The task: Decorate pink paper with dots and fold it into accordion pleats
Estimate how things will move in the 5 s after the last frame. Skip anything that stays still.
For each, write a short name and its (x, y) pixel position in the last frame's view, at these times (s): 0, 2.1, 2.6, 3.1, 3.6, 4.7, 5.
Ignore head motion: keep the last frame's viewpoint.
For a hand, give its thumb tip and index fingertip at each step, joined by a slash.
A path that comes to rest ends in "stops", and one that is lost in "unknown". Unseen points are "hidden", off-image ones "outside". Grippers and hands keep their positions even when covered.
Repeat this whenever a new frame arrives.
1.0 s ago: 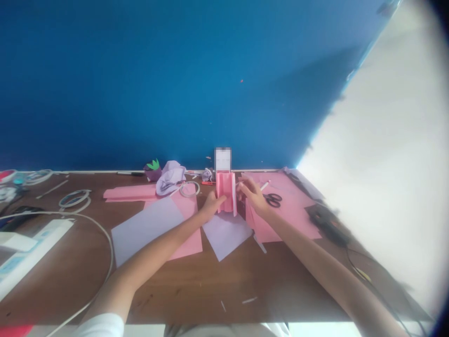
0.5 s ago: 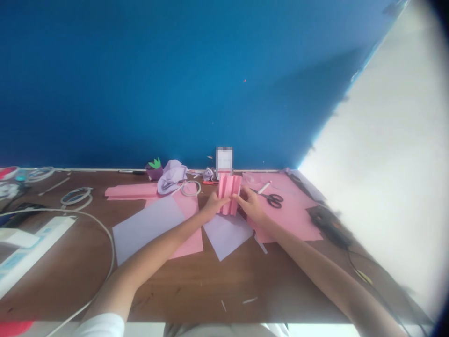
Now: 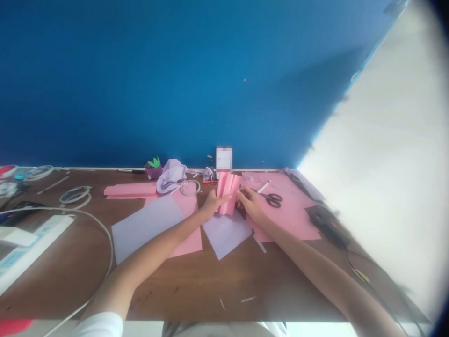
right hand: (238, 192)/(239, 196) (239, 193)/(241, 199) (240, 192)/(237, 188) (238, 186)/(235, 185) (237, 191)/(233, 186) (246, 181)/(244, 177) (242, 185)/(239, 181)

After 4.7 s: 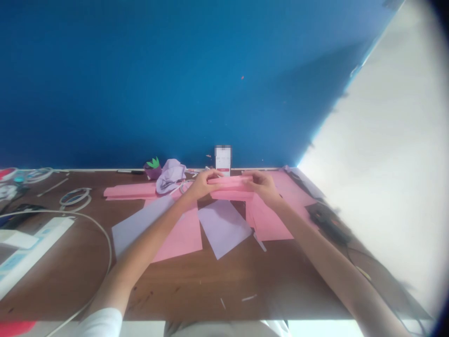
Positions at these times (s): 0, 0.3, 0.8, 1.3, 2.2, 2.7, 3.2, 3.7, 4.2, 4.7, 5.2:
pleated pink paper: (231, 187) (231, 193) (230, 197) (231, 194) (229, 201) (229, 199) (232, 196) (232, 194) (232, 196) (231, 199) (230, 200)
left hand: (222, 184)/(222, 177) (229, 190)/(233, 181) (232, 190)/(235, 188) (231, 187)/(232, 188) (232, 189)/(231, 194) (232, 191)/(237, 179) (231, 189)/(236, 181) (229, 186)/(234, 184) (230, 187)/(235, 187) (231, 189)/(234, 190) (234, 188)/(234, 191)
right hand: (245, 180)/(243, 176) (241, 184)/(238, 180) (241, 185)/(237, 184) (243, 182)/(240, 180) (238, 186)/(235, 185) (240, 184)/(237, 183) (241, 182)/(239, 181) (241, 182)/(238, 179) (240, 184)/(238, 183) (239, 185)/(237, 185) (238, 186)/(235, 187)

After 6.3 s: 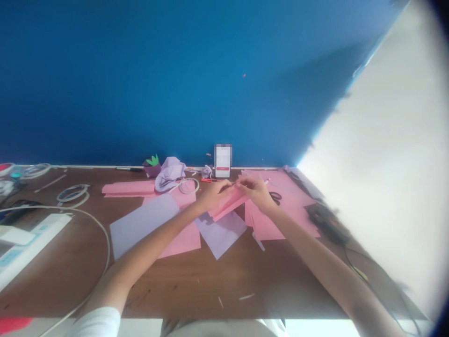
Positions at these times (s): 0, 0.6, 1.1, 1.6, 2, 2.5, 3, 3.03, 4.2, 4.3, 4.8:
pleated pink paper: (228, 201) (229, 204) (233, 202) (235, 200) (237, 198) (235, 200) (237, 201) stops
right hand: (238, 184)/(236, 185) (237, 186)/(236, 189) (240, 184)/(239, 188) (241, 185)/(240, 187) (244, 183)/(244, 186) (241, 185)/(240, 186) (241, 185)/(241, 186) (242, 185)/(241, 186) (240, 190)/(237, 194) (241, 189)/(239, 195) (242, 191)/(240, 197)

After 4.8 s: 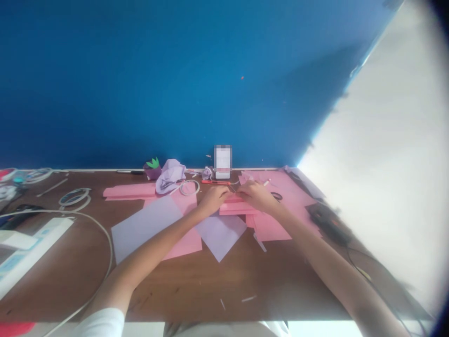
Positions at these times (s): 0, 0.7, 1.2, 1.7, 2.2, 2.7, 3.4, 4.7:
pleated pink paper: (238, 204) (239, 202) (237, 200) (235, 201) (232, 199) (232, 198) (233, 199) (233, 186)
left hand: (230, 193)/(230, 199) (228, 193)/(234, 195) (222, 191)/(225, 193) (224, 198)/(223, 197) (219, 195)/(221, 187) (221, 191)/(221, 191) (217, 191)/(221, 190) (217, 186)/(220, 183)
right hand: (242, 192)/(240, 198) (245, 190)/(239, 195) (247, 187)/(241, 188) (245, 188)/(247, 186) (244, 194)/(244, 190) (246, 189)/(244, 190) (248, 188)/(247, 187) (248, 185)/(246, 186)

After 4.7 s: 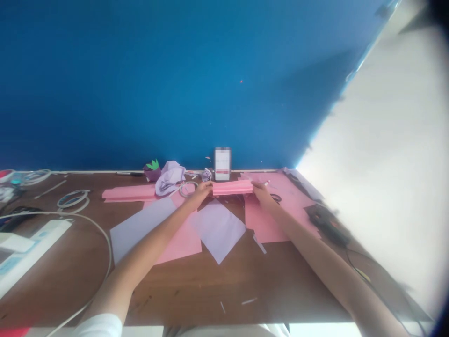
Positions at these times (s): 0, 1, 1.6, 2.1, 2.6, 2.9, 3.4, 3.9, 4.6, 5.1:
left hand: (217, 187)/(219, 185) (220, 192)/(217, 182) (216, 188)/(216, 186) (217, 188)/(217, 186) (219, 191)/(219, 189) (221, 193)/(221, 189) (220, 190)/(219, 189) (220, 193)/(218, 186) (220, 197)/(221, 189) (220, 191)/(220, 189)
right hand: (247, 186)/(246, 188) (247, 185)/(248, 187) (241, 192)/(243, 190) (240, 193)/(245, 181) (235, 197)/(234, 194) (239, 196)/(236, 199) (241, 193)/(239, 195) (237, 196)/(235, 198) stops

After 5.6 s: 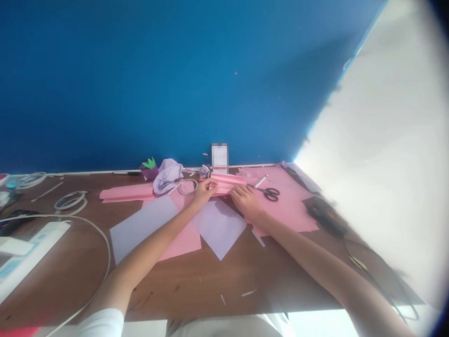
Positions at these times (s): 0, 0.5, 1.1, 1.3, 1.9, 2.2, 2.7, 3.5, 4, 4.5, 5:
left hand: (217, 189)/(218, 185) (223, 191)/(224, 190) (225, 193)/(225, 191) (225, 194)/(225, 189) (220, 190)/(222, 187) (220, 192)/(223, 187) (223, 195)/(225, 187) (221, 190)/(222, 191) (219, 188)/(218, 189) (220, 190)/(219, 191) (223, 186)/(218, 178)
right hand: (235, 195)/(232, 197) (237, 194)/(233, 196) (234, 194)/(233, 197) (234, 195)/(233, 197) (233, 195)/(232, 197) (234, 195)/(232, 197) (239, 191)/(235, 193) (238, 185)/(238, 186) (239, 185)/(240, 186) (239, 186)/(241, 188) (240, 182)/(242, 182)

